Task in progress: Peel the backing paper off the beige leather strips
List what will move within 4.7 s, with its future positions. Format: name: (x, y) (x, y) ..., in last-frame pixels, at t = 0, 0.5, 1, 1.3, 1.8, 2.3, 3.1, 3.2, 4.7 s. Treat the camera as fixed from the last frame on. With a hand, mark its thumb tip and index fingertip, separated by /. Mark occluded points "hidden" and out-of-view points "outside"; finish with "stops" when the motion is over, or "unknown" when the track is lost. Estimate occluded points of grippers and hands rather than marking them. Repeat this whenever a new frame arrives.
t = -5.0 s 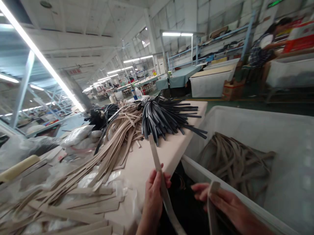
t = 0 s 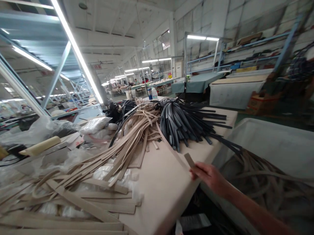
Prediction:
beige leather strip: (191, 163) outside outside outside outside outside outside outside outside
white backing paper piece: hidden (211, 221) (224, 231) (223, 229) (222, 226) (223, 220) hidden hidden hidden
right hand: (191, 165)/(192, 175) outside outside outside outside outside outside outside unknown

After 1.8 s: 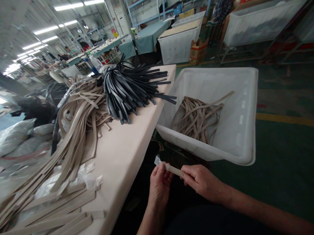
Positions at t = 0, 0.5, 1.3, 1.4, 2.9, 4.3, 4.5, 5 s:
beige leather strip: (177, 172) (186, 171) (186, 164) (189, 164) (200, 180) (195, 185) (176, 163) (169, 156)
left hand: (163, 164)/(163, 164) (167, 160)/(168, 162) (172, 156)/(174, 157) (175, 157)/(177, 158) (171, 155)/(173, 157) (175, 156)/(178, 156) (183, 172)/(186, 171) (176, 164)/(177, 163)
right hand: (180, 174)/(186, 184) (195, 174)/(184, 161) (197, 168)/(187, 152) (200, 166)/(191, 153) outside/(207, 191) (215, 143)/(213, 152) (180, 140)/(175, 141) (160, 123)/(155, 127)

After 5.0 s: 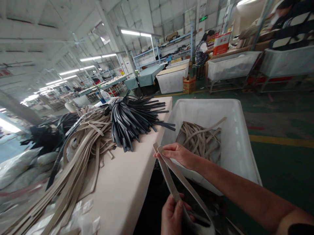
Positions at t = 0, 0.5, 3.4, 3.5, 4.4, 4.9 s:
beige leather strip: hidden hidden hidden hidden (138, 171) (141, 180)
left hand: (181, 197)/(182, 197) (165, 183)/(162, 168) unknown
right hand: (161, 152)/(157, 156) (156, 162)/(150, 164) outside outside (133, 185)/(137, 189) (137, 192)/(142, 203)

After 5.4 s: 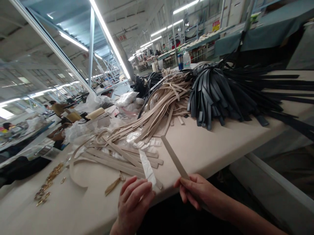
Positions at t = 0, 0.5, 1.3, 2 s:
beige leather strip: (178, 163) (149, 157) (196, 138) (220, 201)
white backing paper piece: (148, 169) (162, 187) (183, 177) (187, 160)
left hand: (149, 191)/(157, 193) (173, 230)/(183, 229) (190, 179)/(190, 182) (194, 165)/(192, 166)
right hand: (178, 177)/(175, 187) (153, 179)/(159, 181) (197, 155)/(186, 156) (230, 224)/outside

